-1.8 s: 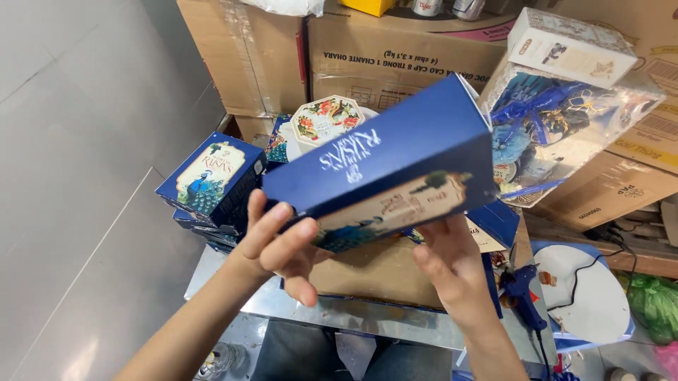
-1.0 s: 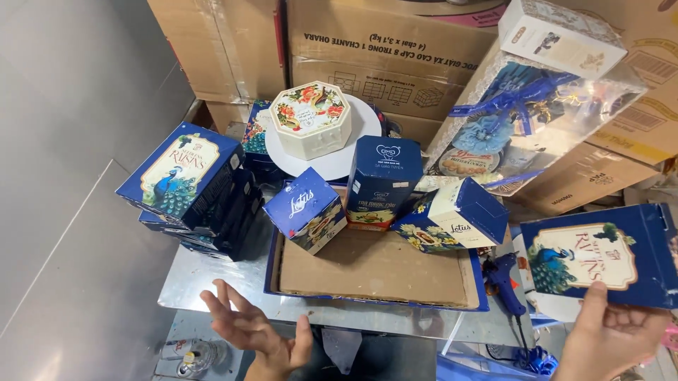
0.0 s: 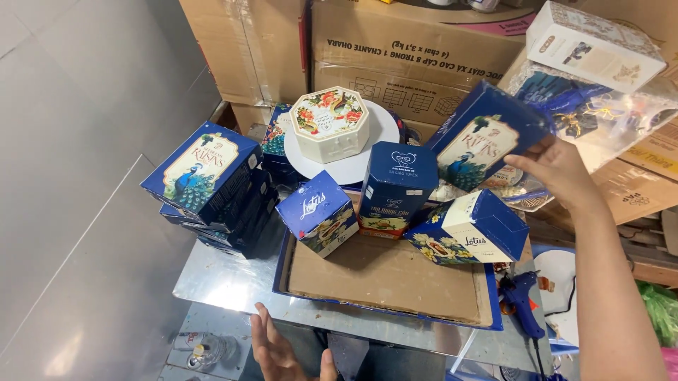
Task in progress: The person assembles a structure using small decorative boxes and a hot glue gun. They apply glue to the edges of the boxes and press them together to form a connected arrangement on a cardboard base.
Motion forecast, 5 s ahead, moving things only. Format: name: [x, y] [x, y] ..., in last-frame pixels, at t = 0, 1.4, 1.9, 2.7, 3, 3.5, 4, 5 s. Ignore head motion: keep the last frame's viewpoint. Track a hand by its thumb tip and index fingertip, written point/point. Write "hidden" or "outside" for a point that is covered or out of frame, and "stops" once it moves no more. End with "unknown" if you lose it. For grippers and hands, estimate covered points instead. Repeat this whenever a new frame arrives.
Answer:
blue peacock raisins box: [485, 141] [451, 160] [456, 163] [641, 87] [609, 189] [326, 226] [196, 235] [168, 223]
blue hot glue gun: [520, 300] [520, 300] [520, 300] [520, 300] [520, 300] [520, 300] [521, 289] [660, 362]
left hand: [325, 348]/[261, 341] [299, 325]/[253, 300] [288, 287]/[256, 257] [263, 311]/[224, 281] [316, 301]/[317, 242] [306, 282]/[308, 219] [205, 268]/[208, 235] [181, 275]/[170, 219]
right hand: [507, 162]/[513, 143] [474, 182]/[469, 150] [478, 182]/[482, 148] [662, 142]/outside outside/[632, 166] [620, 223]/[567, 198] [523, 315]/[541, 296] outside/[664, 330]

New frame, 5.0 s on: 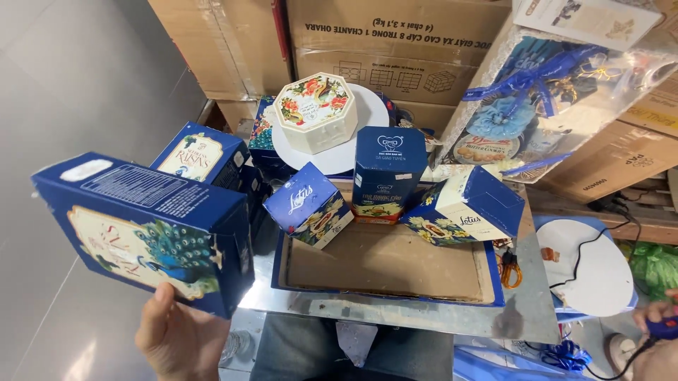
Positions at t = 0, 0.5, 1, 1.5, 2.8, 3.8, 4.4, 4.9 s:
blue peacock raisins box: [148, 233] [323, 196] [416, 19] [440, 92] [438, 135] outside [417, 167] [453, 238]
blue hot glue gun: [665, 326] [640, 263] [608, 181] [564, 68] [505, 121] [643, 98] [608, 308] outside
left hand: [164, 285]/[152, 228] [300, 246]/[317, 202] [388, 60]/outside [414, 116]/[419, 78] [419, 135]/[423, 116] outside [324, 177]/[365, 160] [377, 236]/[400, 219]

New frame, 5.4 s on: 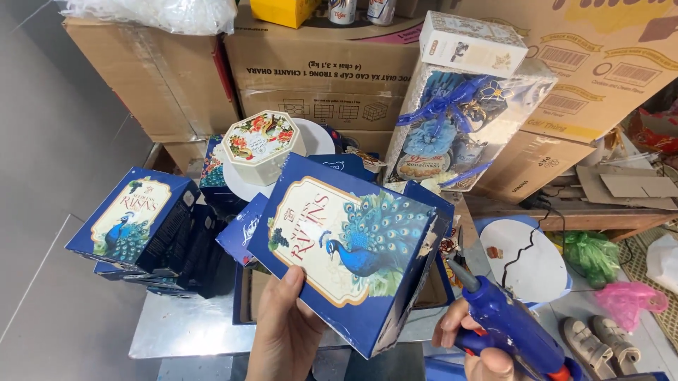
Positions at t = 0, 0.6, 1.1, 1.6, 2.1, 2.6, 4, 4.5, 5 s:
blue peacock raisins box: [350, 246] [361, 253] [363, 261] [364, 262] [251, 92] [360, 120] [380, 165] stops
blue hot glue gun: [514, 328] [509, 319] [501, 321] [501, 322] [539, 315] [584, 320] [591, 312] stops
left hand: [298, 267]/[308, 243] [303, 265]/[318, 245] [304, 270]/[321, 253] [304, 270]/[321, 253] [258, 138]/[230, 100] [344, 128]/[337, 94] [361, 148]/[368, 134] [367, 145]/[374, 134] [372, 160]/[375, 137]
right hand: [496, 350]/[468, 318] [506, 346]/[458, 327] [495, 348]/[453, 322] [489, 340]/[452, 323] [536, 341]/[489, 321] [586, 348]/[529, 327] [584, 332]/[536, 312] stops

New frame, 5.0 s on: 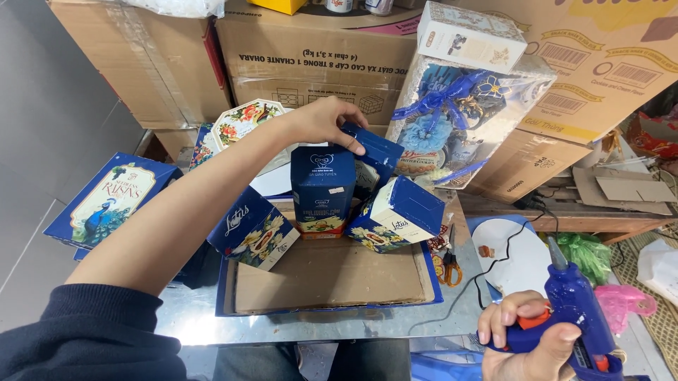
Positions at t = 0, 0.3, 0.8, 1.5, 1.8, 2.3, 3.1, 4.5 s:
left hand: [363, 152]/[367, 129] [372, 158]/[371, 133] [377, 144]/[378, 135] [355, 141]/[370, 131] [355, 141]/[371, 132] [368, 158]/[378, 130] [373, 141]/[374, 130] [354, 147]/[372, 125]

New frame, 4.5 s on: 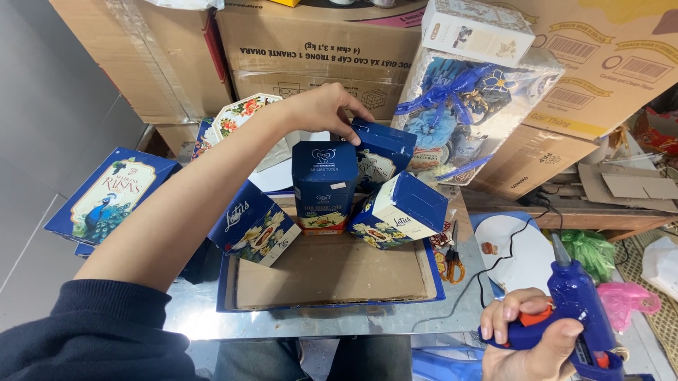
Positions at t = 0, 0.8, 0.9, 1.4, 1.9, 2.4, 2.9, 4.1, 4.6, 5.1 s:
blue peacock raisins box: [381, 153] [384, 156] [384, 156] [385, 157] [379, 149] [400, 46] [349, 300] [320, 310] [318, 311] [319, 322]
blue hot glue gun: [577, 308] [578, 309] [578, 309] [577, 306] [570, 304] [614, 307] [493, 318] [432, 325] [430, 326] [445, 329]
left hand: [356, 142]/[375, 120] [363, 137]/[380, 128] [363, 138]/[380, 128] [363, 138]/[381, 127] [352, 142]/[377, 113] [355, 43]/outside [310, 265]/[304, 231] [267, 300]/[258, 256] [269, 310]/[258, 263] [261, 297]/[258, 249]
right hand: [570, 327]/[523, 309] [572, 326]/[523, 309] [572, 327]/[522, 310] [570, 324]/[521, 308] [545, 312]/[518, 304] [582, 296]/[554, 294] [457, 328]/[447, 309] [393, 320]/[414, 300] [393, 327]/[409, 318] [453, 332]/[419, 324]

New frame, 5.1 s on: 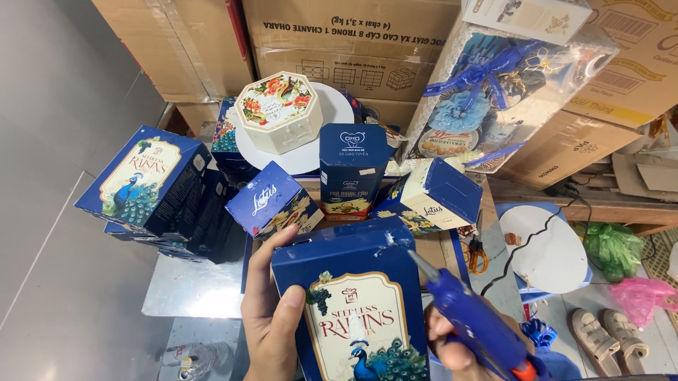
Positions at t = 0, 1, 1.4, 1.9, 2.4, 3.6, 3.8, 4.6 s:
blue peacock raisins box: [352, 312] [355, 321] [357, 321] [355, 316] [346, 311] [465, 323] [473, 325] [507, 344]
blue hot glue gun: [477, 323] [484, 316] [485, 317] [480, 310] [531, 287] [435, 197] [434, 201] [478, 220]
left hand: [294, 284]/[288, 234] [300, 286]/[296, 231] [301, 286]/[297, 232] [300, 282]/[296, 231] [290, 275]/[286, 223] [428, 289]/[447, 239] [437, 296]/[451, 244] [494, 349]/[500, 282]
right hand: [485, 327]/[449, 316] [537, 335]/[458, 326] [520, 334]/[463, 330] [530, 335]/[458, 328] [519, 315]/[484, 298] [510, 260]/[517, 242] [526, 279]/[522, 245] [512, 275]/[500, 217]

